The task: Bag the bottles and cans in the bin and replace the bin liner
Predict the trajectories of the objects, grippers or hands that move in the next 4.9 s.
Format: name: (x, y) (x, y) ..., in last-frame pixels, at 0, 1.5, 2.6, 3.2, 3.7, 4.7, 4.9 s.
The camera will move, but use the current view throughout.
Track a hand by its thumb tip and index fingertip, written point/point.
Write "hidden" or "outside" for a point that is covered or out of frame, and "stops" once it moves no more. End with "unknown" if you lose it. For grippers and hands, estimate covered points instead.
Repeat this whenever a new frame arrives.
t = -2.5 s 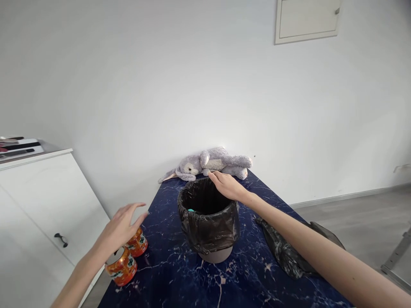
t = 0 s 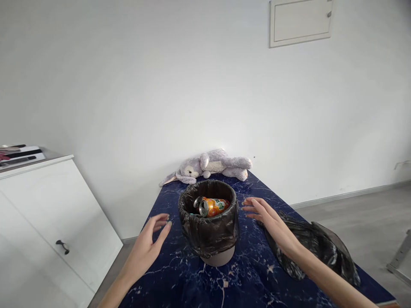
black bin liner with trash: (209, 225) (199, 211) hidden hidden (206, 211) (204, 189) (205, 185)
left hand: (170, 223)/(169, 216) (173, 186)/(167, 182) unknown
right hand: (254, 198)/(245, 202) (242, 199)/(242, 201) unknown

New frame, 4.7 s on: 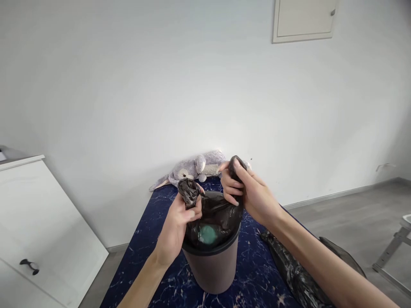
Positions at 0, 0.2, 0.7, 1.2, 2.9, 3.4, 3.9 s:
black bin liner with trash: (212, 218) (213, 213) (215, 219) (201, 205) hidden hidden (200, 200)
left hand: (201, 205)/(205, 198) (227, 205)/(218, 199) (222, 198)/(220, 205) (173, 173)/(182, 180) unknown
right hand: (235, 159)/(219, 172) (213, 176)/(194, 186) (207, 213)/(201, 214) (214, 173)/(205, 182) unknown

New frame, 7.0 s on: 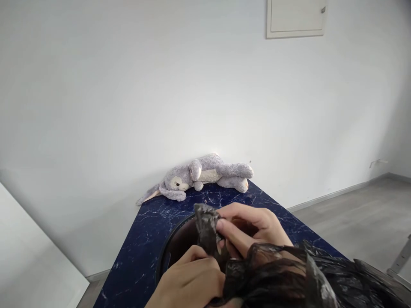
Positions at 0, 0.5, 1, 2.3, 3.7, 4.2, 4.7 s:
black bin liner with trash: (231, 269) (223, 259) (230, 268) (217, 283) (216, 275) (211, 279) (202, 252)
right hand: (210, 222)/(211, 234) (195, 294)/(188, 269) (222, 218)/(210, 233) (221, 250)/(218, 268) (225, 238)/(228, 224) (211, 249)/(212, 257) (226, 206)/(222, 213)

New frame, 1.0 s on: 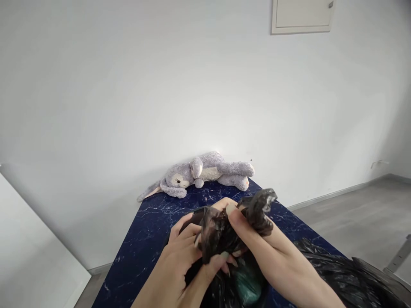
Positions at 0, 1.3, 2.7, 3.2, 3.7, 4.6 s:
black bin liner with trash: (231, 261) (219, 275) (218, 267) (212, 272) (205, 245) (311, 212)
left hand: (222, 251)/(233, 256) (209, 226)/(207, 258) unknown
right hand: (225, 212)/(212, 227) (223, 243)/(219, 261) (227, 232)/(229, 219) (212, 243)/(214, 250) (228, 200)/(225, 208) (340, 171)/(333, 175)

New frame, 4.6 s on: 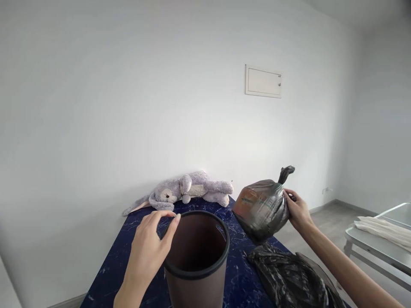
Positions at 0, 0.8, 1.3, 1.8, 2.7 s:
black bin liner with trash: (262, 209) (246, 232) stops
left hand: (179, 218)/(175, 217) (149, 264)/(151, 270) (159, 267)/(159, 273) (164, 266)/(165, 274) (165, 266)/(166, 272)
right hand: (281, 188)/(281, 191) (262, 215)/(263, 214) outside/(247, 281) outside/(244, 294) (269, 305)/(265, 284)

